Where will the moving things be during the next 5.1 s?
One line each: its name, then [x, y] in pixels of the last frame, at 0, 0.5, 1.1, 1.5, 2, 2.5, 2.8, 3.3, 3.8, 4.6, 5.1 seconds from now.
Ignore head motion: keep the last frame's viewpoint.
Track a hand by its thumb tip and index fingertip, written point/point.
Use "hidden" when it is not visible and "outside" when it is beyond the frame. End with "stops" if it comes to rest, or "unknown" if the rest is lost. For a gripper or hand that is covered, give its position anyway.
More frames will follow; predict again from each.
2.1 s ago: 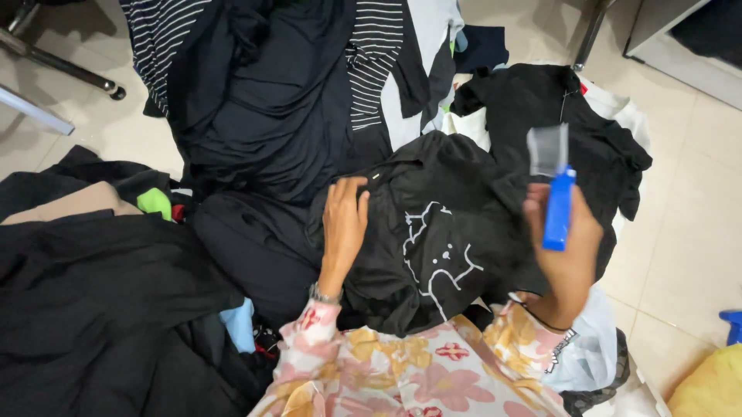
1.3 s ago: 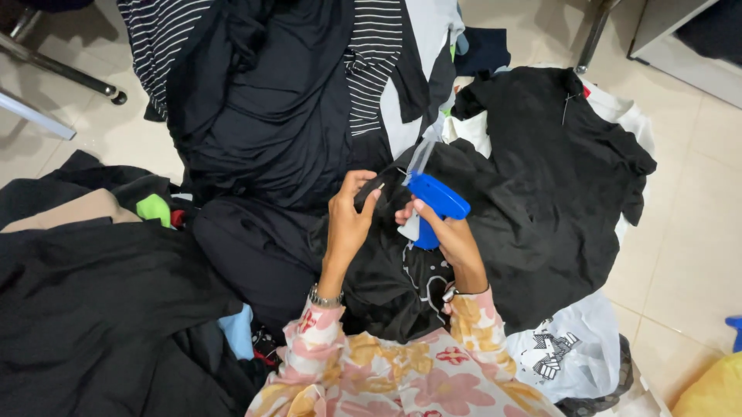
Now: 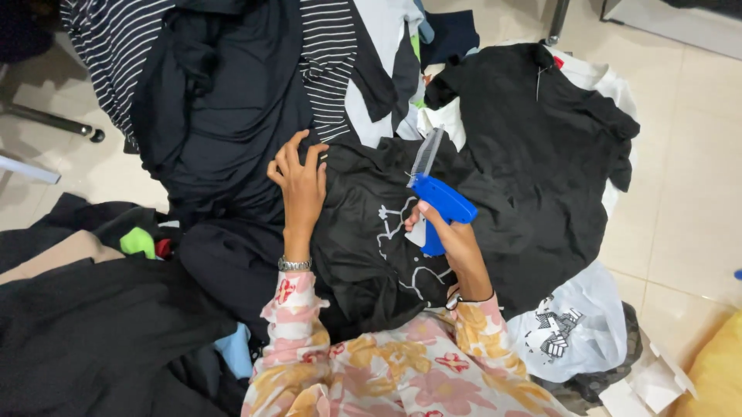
blue tagging gun: [439, 205] [519, 230] [634, 327] [590, 333] [575, 328] [569, 327] [573, 327] [577, 324] [587, 320] [620, 303] [569, 259]
black-and-white striped hang tag: hidden hidden hidden hidden hidden hidden hidden [560, 292] [567, 293] [597, 271] [540, 232]
left hand: [323, 162]/[326, 149] [484, 201]/[492, 195] [596, 294]/[610, 294] [572, 300]/[581, 305] [551, 288]/[563, 290] [556, 294]/[558, 293] [563, 293]/[567, 291] [563, 298]/[579, 288] [580, 296]/[581, 291] [601, 266]/[607, 259] [544, 226]/[548, 215]
right hand: [419, 201]/[415, 214] [497, 221]/[486, 233] [618, 310]/[598, 319] [579, 319]/[571, 324] [559, 320]/[551, 327] [552, 319]/[544, 326] [560, 313]/[551, 319] [561, 312]/[554, 313] [572, 311]/[565, 309] [599, 280]/[623, 272] [543, 239]/[553, 229]

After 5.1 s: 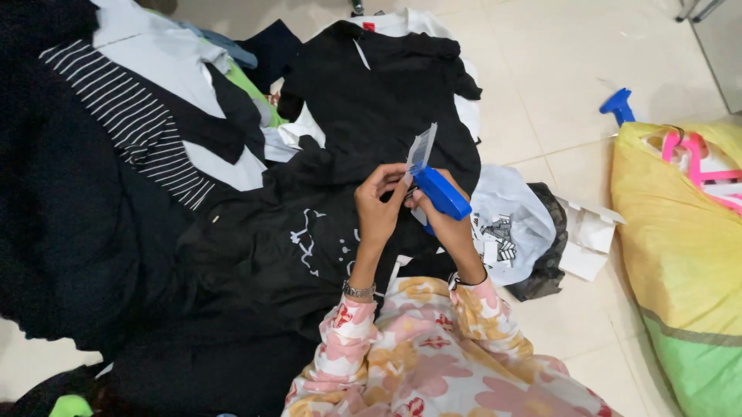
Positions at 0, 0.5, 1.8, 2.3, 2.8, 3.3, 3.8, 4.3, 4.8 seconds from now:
blue tagging gun: [441, 195] [348, 198] [264, 234] [264, 243] [274, 242] [272, 247] stops
black T-shirt with white bear drawing: [299, 237] [299, 237] [302, 270] [308, 275] [306, 279] stops
black-and-white striped hang tag: [409, 185] [317, 202] [233, 250] [230, 262] [238, 262] [236, 267] stops
left hand: [411, 178]/[409, 167] [319, 191]/[311, 180] [194, 241]/[189, 242] [205, 248]/[201, 247] [202, 255]/[199, 248] [203, 256]/[201, 249] [202, 264]/[196, 253] stops
right hand: [413, 190]/[415, 178] [318, 206]/[318, 199] [240, 250]/[249, 254] [241, 260]/[250, 270] [244, 266]/[250, 262] [245, 271]/[250, 268] [242, 271]/[251, 273] stops

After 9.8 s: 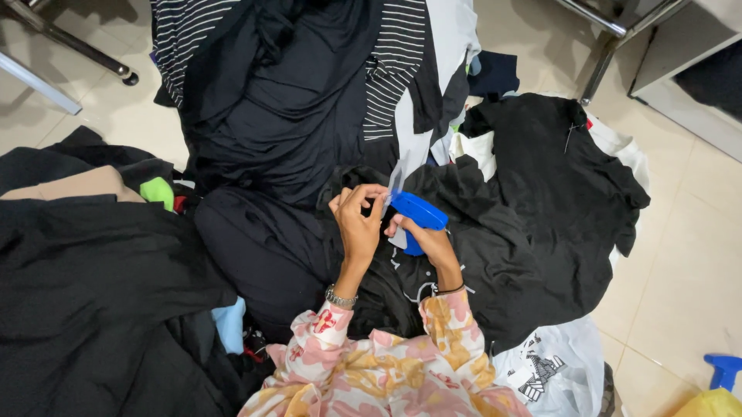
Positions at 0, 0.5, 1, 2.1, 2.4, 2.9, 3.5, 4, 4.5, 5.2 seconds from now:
blue tagging gun: [417, 213] [414, 213] [413, 213] [412, 210] [411, 210] [408, 211] [411, 213] [429, 211] [449, 198] [425, 193]
black-and-white striped hang tag: [384, 207] [381, 208] hidden hidden [369, 209] [361, 203] [359, 195] [362, 191] [370, 201] [377, 211]
left hand: [388, 195]/[388, 194] [380, 195]/[382, 190] [384, 196]/[378, 195] [388, 197]/[386, 186] [385, 195]/[383, 186] [376, 190]/[370, 182] [373, 182]/[366, 176] [364, 182]/[358, 175] [363, 183]/[361, 173] [354, 193]/[349, 184]
right hand: [388, 214]/[393, 230] [387, 216]/[391, 230] [383, 217]/[390, 228] [390, 206]/[397, 227] [390, 207]/[396, 229] [386, 210]/[386, 232] [389, 213]/[391, 232] [404, 205]/[402, 224] [430, 203]/[433, 200] [423, 204]/[426, 192]

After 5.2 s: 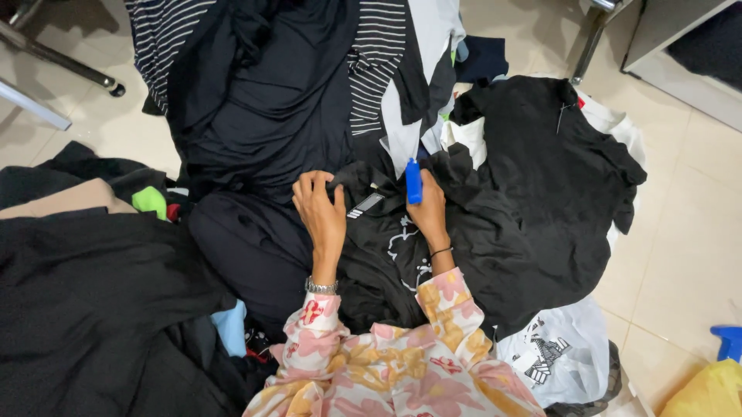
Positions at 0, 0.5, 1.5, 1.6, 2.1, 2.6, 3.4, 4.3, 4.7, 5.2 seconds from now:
blue tagging gun: [414, 183] [437, 177] [509, 179] [509, 180] [499, 176] [517, 215] outside [736, 225] [697, 179] [670, 154]
black T-shirt with white bear drawing: [392, 246] [385, 241] [415, 238] [416, 239] [404, 236] [408, 229] [509, 252] [546, 221] [538, 201] [533, 192]
black-and-white striped hang tag: [365, 205] [381, 176] [412, 186] [417, 192] [431, 214] [481, 228] [607, 243] [677, 178] [642, 151] [618, 137]
left hand: [341, 189]/[334, 180] [331, 186]/[329, 175] [335, 187]/[348, 177] [344, 184]/[358, 175] [375, 155]/[384, 166] [368, 160]/[375, 172] [519, 146]/[524, 166] [593, 86]/[600, 86] [582, 77]/[586, 80] [570, 70]/[570, 61]
right hand: [413, 194]/[415, 181] [428, 188]/[432, 170] [485, 175]/[491, 169] [465, 196]/[490, 166] [482, 190]/[485, 179] [560, 206]/[565, 181] [706, 290]/[717, 290] [715, 221]/outside [679, 185]/[724, 169] [657, 158]/[688, 142]

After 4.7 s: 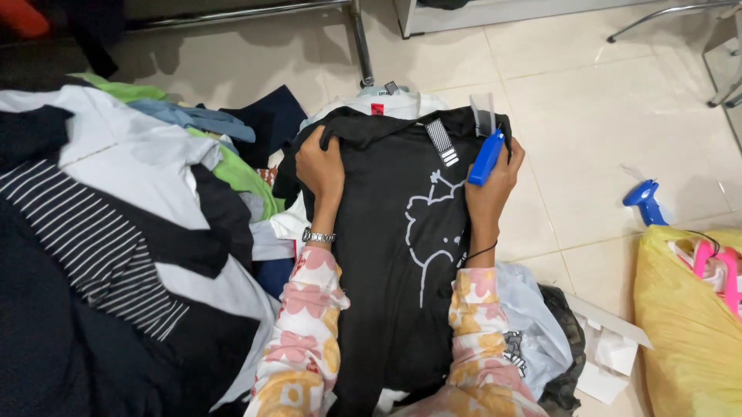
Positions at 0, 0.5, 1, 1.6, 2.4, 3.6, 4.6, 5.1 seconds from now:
blue tagging gun: [486, 158] [457, 139] [441, 163] [428, 250] [379, 336] [216, 399] [235, 358] [287, 311]
black T-shirt with white bear drawing: [397, 243] [392, 230] [393, 219] [403, 235] [407, 240] stops
black-and-white striped hang tag: [442, 141] [423, 131] stops
plain dark navy garment: [52, 330] [52, 330] [52, 330] [52, 330] [52, 330] [52, 330] [86, 350] [126, 328]
left hand: [332, 139]/[337, 141] [331, 121]/[324, 116] [376, 181]/[365, 156] [415, 279]/[400, 241] [397, 374]/[380, 338] [237, 409]/[209, 390] outside outside
right hand: [478, 170]/[497, 139] [452, 148]/[462, 121] [439, 174]/[441, 152] [420, 258]/[422, 231] [367, 349]/[359, 326] [193, 416]/[180, 405] [212, 384]/[215, 371] [263, 333]/[265, 309]

